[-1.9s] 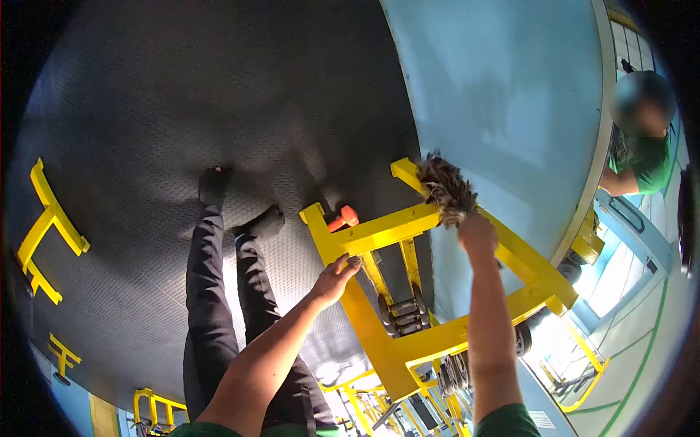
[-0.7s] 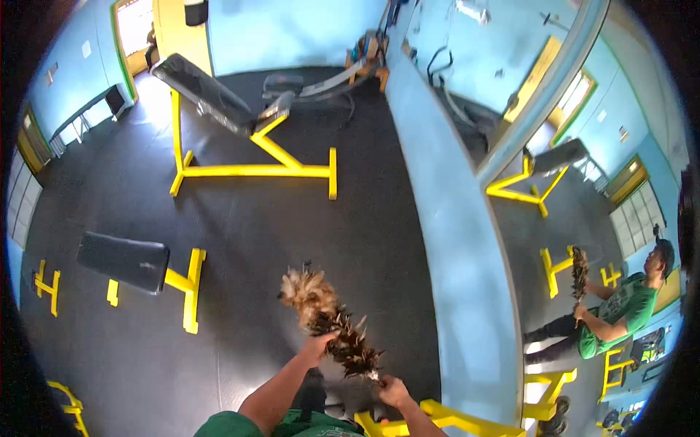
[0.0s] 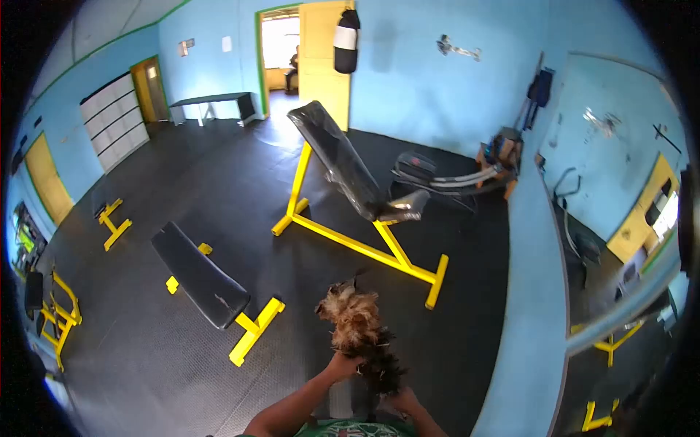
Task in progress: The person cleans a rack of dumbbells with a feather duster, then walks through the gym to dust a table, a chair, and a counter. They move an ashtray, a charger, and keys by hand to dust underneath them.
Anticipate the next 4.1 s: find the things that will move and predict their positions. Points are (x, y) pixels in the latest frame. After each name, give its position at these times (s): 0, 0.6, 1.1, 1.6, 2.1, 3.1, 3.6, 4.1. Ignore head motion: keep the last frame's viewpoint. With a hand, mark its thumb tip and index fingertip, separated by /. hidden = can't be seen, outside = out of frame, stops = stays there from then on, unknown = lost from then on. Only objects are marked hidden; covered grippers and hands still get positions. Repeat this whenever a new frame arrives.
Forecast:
brown feather duster: (362, 335) (289, 245) (259, 187) (238, 151) (241, 132) (258, 106) (270, 97) (279, 86)
left hand: (368, 359)/(368, 348) (293, 249)/(289, 246) (260, 183)/(258, 182) (236, 145)/(235, 144) (236, 127)/(238, 127) (250, 101)/(247, 102) (262, 92)/(259, 94) (268, 85)/(265, 87)
right hand: (383, 393)/(386, 390) (330, 291)/(335, 295) (282, 224)/(287, 229) (250, 182)/(252, 184) (249, 152)/(249, 153) (269, 110)/(271, 111) (278, 96)/(279, 98) (283, 87)/(284, 88)

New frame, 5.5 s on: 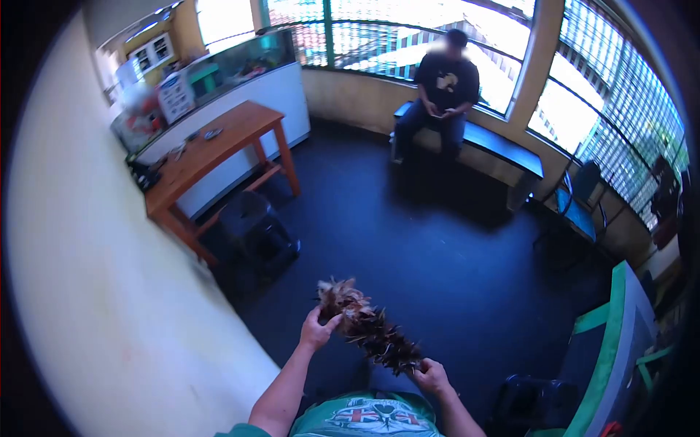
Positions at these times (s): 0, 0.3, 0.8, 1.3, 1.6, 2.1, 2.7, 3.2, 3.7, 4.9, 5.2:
brown feather duster: (371, 330) (414, 260) (498, 246) (570, 280) (605, 276) (630, 299) (649, 301) (651, 313) (640, 319) (633, 299) (632, 323)
left hand: (340, 318)/(326, 307) (384, 248)/(374, 244) (487, 217)/(484, 216) (560, 245)/(558, 243) (591, 250)/(589, 248) (626, 268)/(625, 265) (635, 295)/(637, 292) (637, 295)/(639, 292) (635, 295)/(636, 289) (631, 282)/(633, 275) (633, 286)/(636, 279)
right hand: (413, 372)/(419, 371) (455, 300)/(458, 300) (495, 290)/(495, 298) (556, 300)/(555, 306) (592, 294)/(592, 297) (618, 301)/(616, 303) (642, 318)/(644, 318) (642, 323)/(643, 324) (632, 321)/(633, 322) (625, 310)/(625, 310) (621, 317)/(621, 318)

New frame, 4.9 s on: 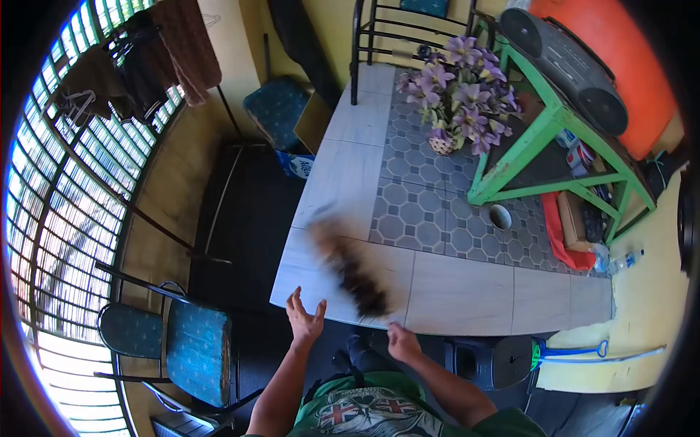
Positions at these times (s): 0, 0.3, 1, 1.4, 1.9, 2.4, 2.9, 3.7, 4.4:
brown feather duster: (351, 270) (411, 267) (464, 251) (470, 264) (446, 315) (501, 293) (506, 308) (531, 264) (542, 223)
left hand: (322, 304)/(299, 288) (339, 311)/(316, 291) (395, 316)/(371, 297) (440, 315)/(421, 297) (456, 327)/(433, 312) (456, 356)/(429, 340) (471, 362)/(449, 346) (518, 313)/(510, 290) (521, 307)/(512, 285)
right hand: (397, 328)/(394, 325) (412, 338)/(412, 334) (464, 317)/(464, 311) (491, 326)/(489, 322) (490, 350)/(489, 348) (493, 356)/(494, 352) (500, 367)/(501, 365) (541, 315)/(538, 311) (539, 259)/(537, 255)

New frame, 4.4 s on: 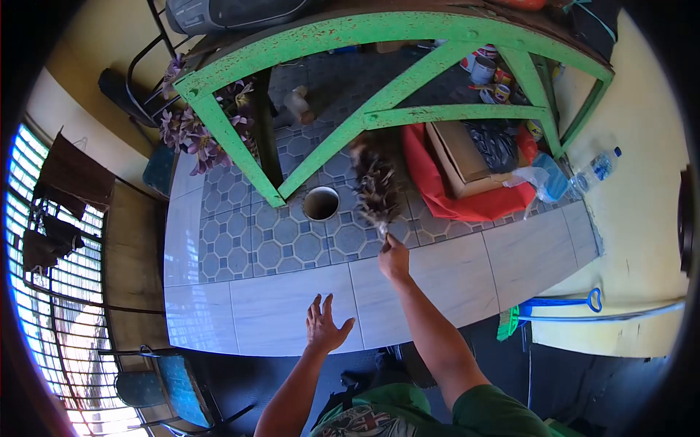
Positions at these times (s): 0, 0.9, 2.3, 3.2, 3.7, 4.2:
brown feather duster: (375, 188) (490, 322) (584, 267) (622, 288) (581, 302) (531, 338)
left hand: (352, 322)/(329, 296) (391, 385)/(377, 355) (535, 322)/(523, 297) (540, 329)/(528, 309) (523, 337)/(504, 323) (502, 348)/(479, 337)
right hand: (386, 241)/(383, 234) (459, 386)/(461, 379) (572, 325)/(572, 321) (642, 307)/(643, 306) (618, 290)/(619, 285) (570, 316)/(569, 313)

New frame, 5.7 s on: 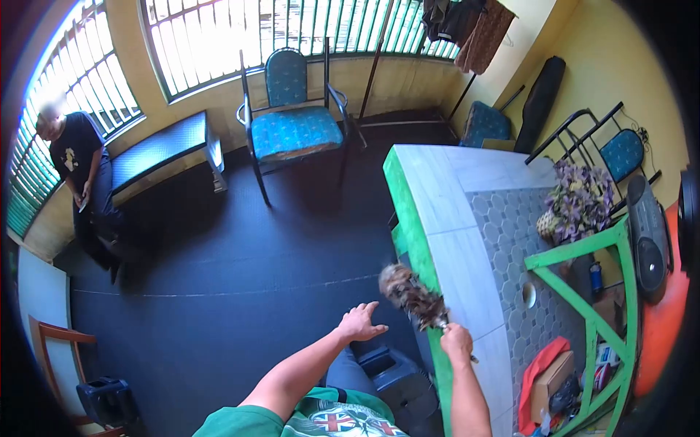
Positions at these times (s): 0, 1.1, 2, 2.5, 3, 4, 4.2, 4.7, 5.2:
brown feather duster: (416, 297) (383, 159) (354, 132) (336, 89) (321, 78) (327, 65) (305, 55) (275, 66) (270, 77)
left hand: (385, 329)/(375, 303) (389, 195)/(381, 203) (329, 135)/(323, 145) (323, 103)/(318, 113) (308, 93)/(302, 104) (299, 87)/(293, 98) (297, 84)/(291, 96) (274, 87)/(268, 92) (277, 93)/(270, 100)
right hand: (448, 330)/(447, 329) (405, 197)/(406, 193) (354, 153)/(351, 150) (348, 108)/(348, 107) (334, 90)/(334, 92) (340, 79)/(340, 77) (324, 71)/(323, 69) (309, 75)/(304, 72) (301, 77)/(298, 79)

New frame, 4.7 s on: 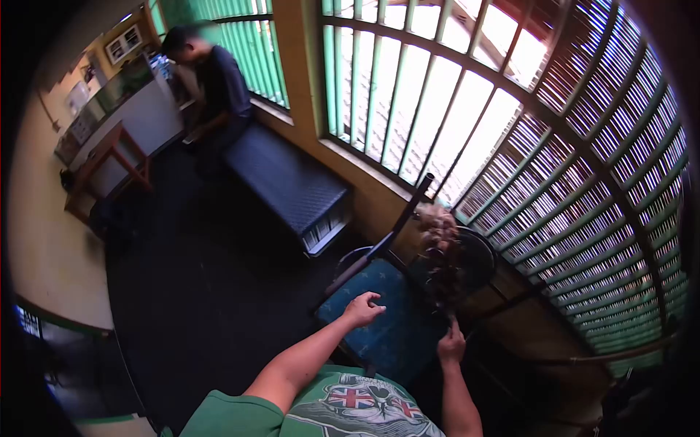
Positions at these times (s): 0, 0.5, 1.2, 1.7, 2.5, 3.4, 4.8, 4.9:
brown feather duster: (442, 260) (421, 263) (415, 259) (423, 238) (392, 253) (321, 249) (334, 245) (337, 237)
left hand: (383, 308)/(378, 297) (381, 314)/(374, 305) (353, 306)/(345, 299) (358, 296)/(350, 289) (375, 298)/(362, 290) (318, 303)/(313, 300) (296, 309)/(300, 313) (297, 307)/(301, 310)
right hand: (447, 331)/(452, 317) (441, 318)/(441, 310) (412, 322)/(412, 314) (431, 308)/(431, 298) (414, 298)/(413, 292) (356, 274)/(356, 271) (343, 230)/(350, 228) (344, 230)/(351, 228)

